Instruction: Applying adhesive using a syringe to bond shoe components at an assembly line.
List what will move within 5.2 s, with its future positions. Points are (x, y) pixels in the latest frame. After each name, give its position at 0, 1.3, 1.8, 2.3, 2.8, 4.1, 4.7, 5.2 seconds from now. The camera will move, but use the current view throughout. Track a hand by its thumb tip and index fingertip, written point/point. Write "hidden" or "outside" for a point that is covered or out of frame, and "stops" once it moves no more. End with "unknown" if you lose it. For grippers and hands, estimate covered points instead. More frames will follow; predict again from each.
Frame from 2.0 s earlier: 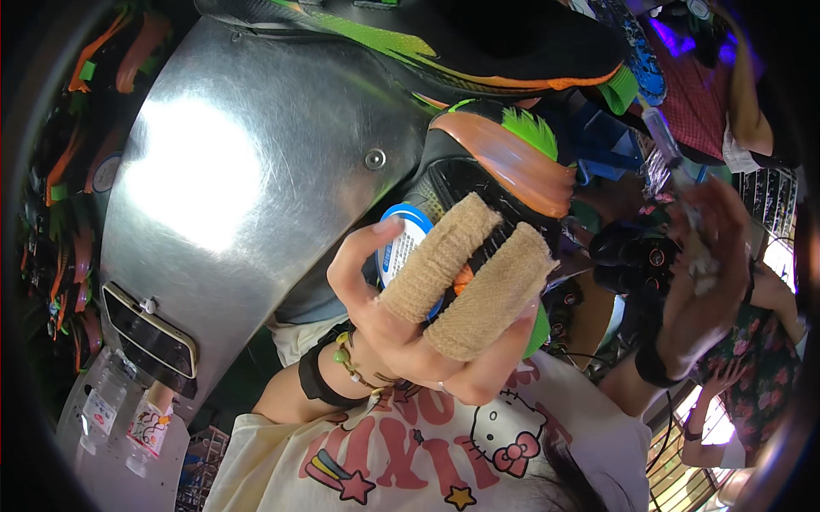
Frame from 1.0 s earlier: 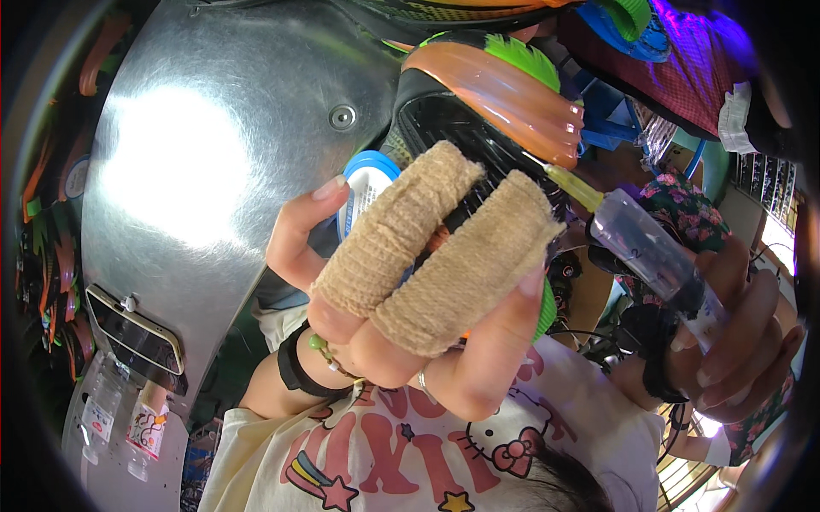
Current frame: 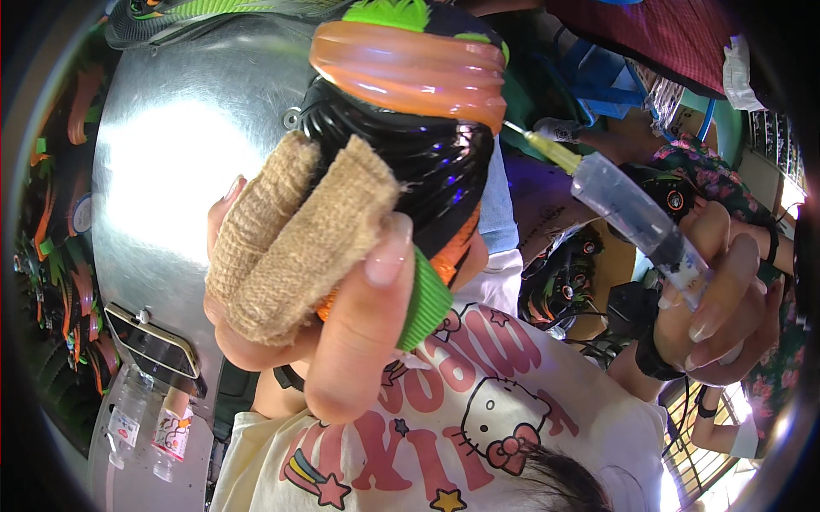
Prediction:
black sneaker with green and orange trim: (404, 160) hidden (107, 187) (94, 214) stops
black sneaker with green and orange trim: (205, 18) (205, 18) (205, 18) (205, 18) outside (446, 174) (446, 131) (452, 124)
glue syringe with yellow nozzle: (637, 220) (647, 5) (674, 31) (666, 29) (651, 45) outside (649, 10) (761, 210)
right hand: (718, 275)/(666, 316) (746, 123)/(696, 135) (736, 133)/(683, 122) (732, 137)/(676, 131) (718, 137)/(663, 135) (736, 62)/(695, 28) unknown

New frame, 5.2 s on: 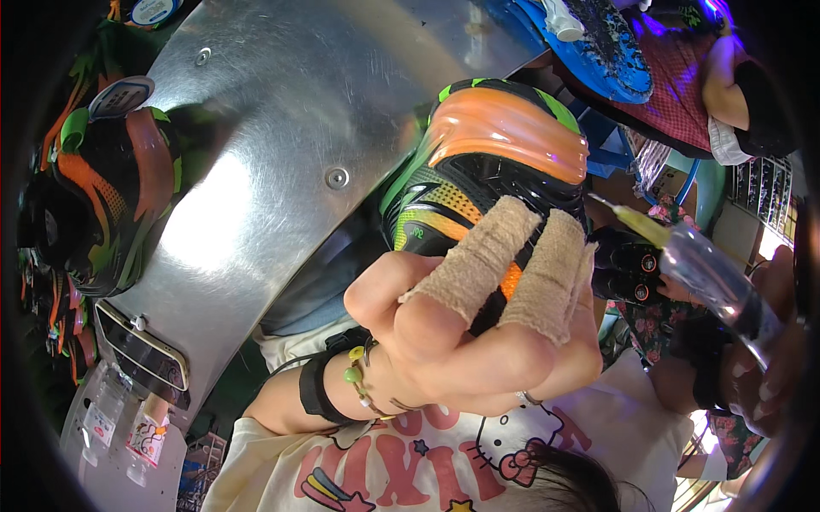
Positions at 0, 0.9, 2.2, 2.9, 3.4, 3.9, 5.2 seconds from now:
black sneaker with green and orange trim: (487, 198) (504, 199) (455, 194) (383, 40) (297, 193) (314, 122) (326, 80)
glue syringe with yellow nozzle: (715, 279) (675, 260) (664, 198) (683, 173) (622, 141) (558, 50) outside
left hand: (529, 253)/(568, 271) (512, 252)/(553, 284) (471, 231)/(441, 185) unknown

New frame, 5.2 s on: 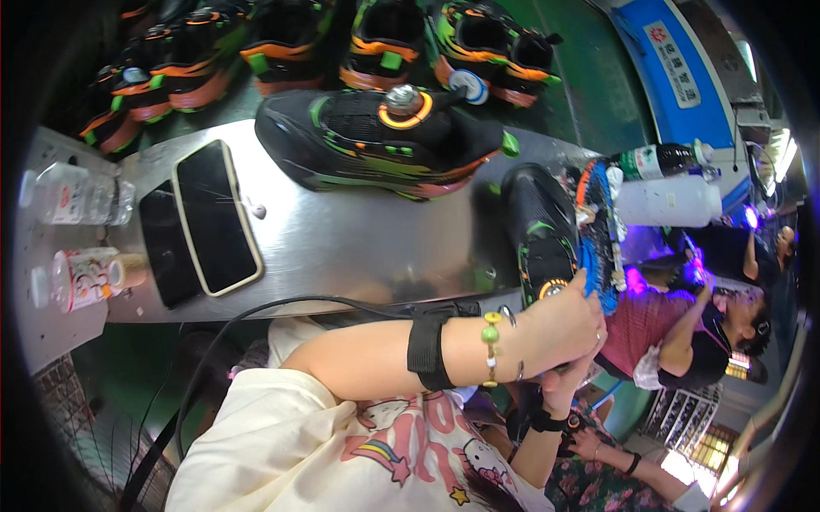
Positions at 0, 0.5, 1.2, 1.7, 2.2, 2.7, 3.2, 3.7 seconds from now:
black sneaker with green and orange trim: (378, 141) (361, 135) (394, 233) (407, 247) (394, 255) (415, 219) (596, 184) (546, 76)
black sneaker with green and orange trim: (545, 241) (536, 284) (513, 267) (512, 244) (512, 225) (521, 203) (697, 174) (578, 94)
left hand: (559, 337)/(566, 324) (509, 210)/(538, 161) (401, 339)/(414, 330) (395, 357)/(419, 351) (389, 340)/(425, 336) (432, 354)/(453, 362) (378, 287)/(400, 280) (366, 284)/(386, 255)
right hand: (548, 367)/(594, 308) (518, 339)/(557, 340) (503, 342)/(576, 347) (506, 324)/(573, 298) (541, 315)/(570, 281) (474, 291)/(499, 225) (670, 263)/(672, 220) (569, 87)/(577, 74)

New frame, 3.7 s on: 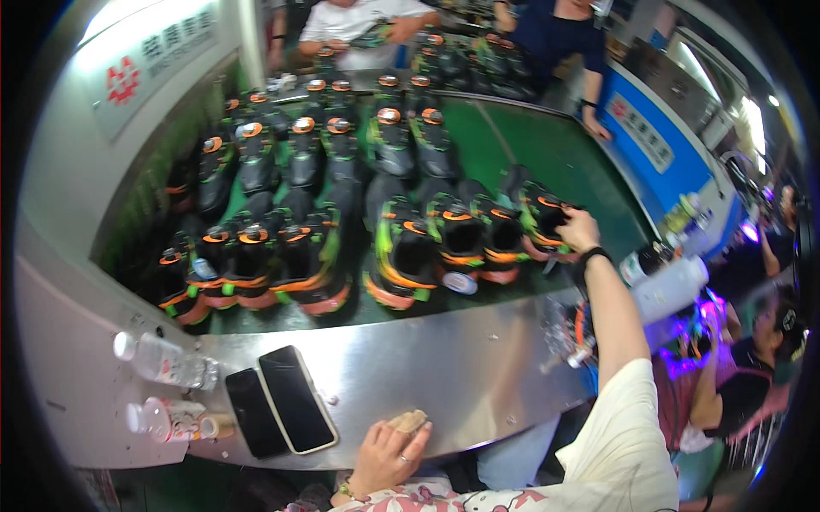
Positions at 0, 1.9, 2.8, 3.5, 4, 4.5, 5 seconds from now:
left hand: (415, 441)/(427, 422) (154, 242)/(136, 237) (168, 249)/(142, 237) (164, 264)/(150, 249) (243, 226)/(226, 194) (309, 199)/(310, 164) (329, 300)/(358, 244)
right hand: (558, 227)/(562, 210) (382, 283)/(368, 269) (399, 285)/(383, 270) (385, 289)/(377, 278) (375, 283)/(373, 282) (398, 285)/(383, 251) (488, 418)/(485, 417)

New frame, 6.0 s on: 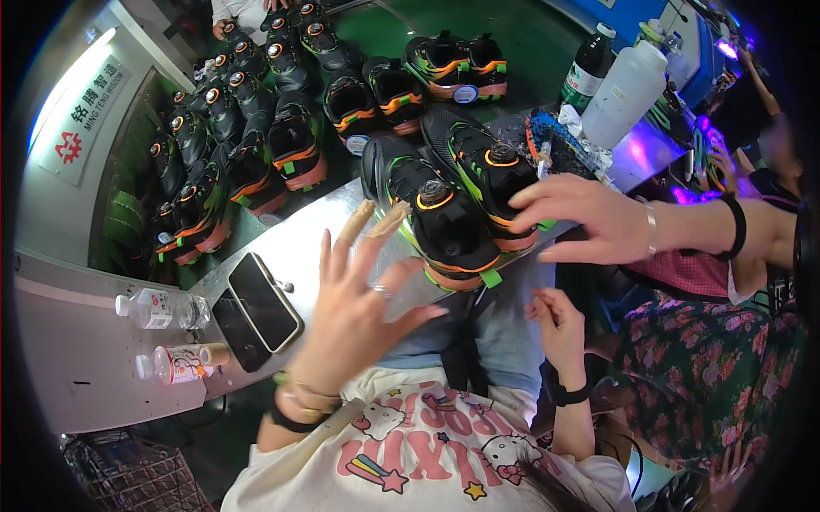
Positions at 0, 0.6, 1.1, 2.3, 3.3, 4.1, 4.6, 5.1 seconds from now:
black sneaker with green and orange trim: (429, 215) (389, 219) (363, 233) (344, 230) stops
black sneaker with green and orange trim: (484, 173) (438, 176) (483, 188) (465, 231) (594, 242) (491, 327) (491, 317) (501, 304)
left hand: (418, 306)/(411, 254) (431, 312)/(421, 279) (380, 319)/(357, 299) (482, 237)/(397, 155) (547, 361)/(541, 308) (523, 350)/(530, 342) (543, 335)/(523, 332) (512, 390)/(521, 368)
right hand: (535, 300)/(531, 297) (511, 235)/(541, 199) (520, 316)/(568, 281) (448, 387)/(467, 366) (580, 234)/(561, 206) (511, 173)/(495, 205) (524, 176)/(504, 204) (542, 244)/(515, 238)

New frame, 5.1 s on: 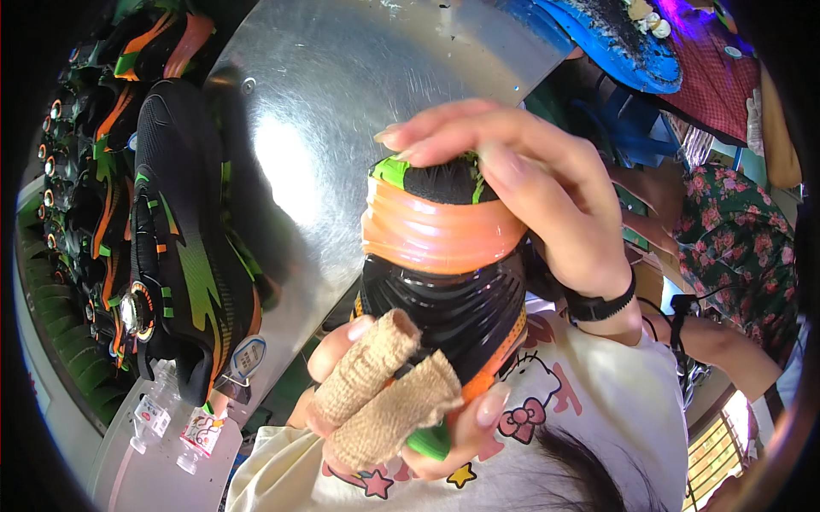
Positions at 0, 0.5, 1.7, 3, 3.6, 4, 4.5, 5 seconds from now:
black sneaker with green and orange trim: (442, 282) (458, 295) (454, 282) (780, 199) (747, 96) (729, 71) (719, 75) (712, 78)
left hand: (491, 411)/(492, 408) outside (462, 417)/(432, 460) (741, 260)/(792, 294) (742, 147)/(770, 161) (727, 119)/(762, 142) (713, 118)/(745, 130) (709, 121)/(739, 134)
right hand: (491, 173)/(418, 157) (521, 305)/(444, 190) (515, 340)/(518, 330) (783, 274)/(772, 180) (778, 146)/(758, 113) (766, 133)/(753, 108) (745, 122)/(738, 101) (730, 123)/(735, 102)

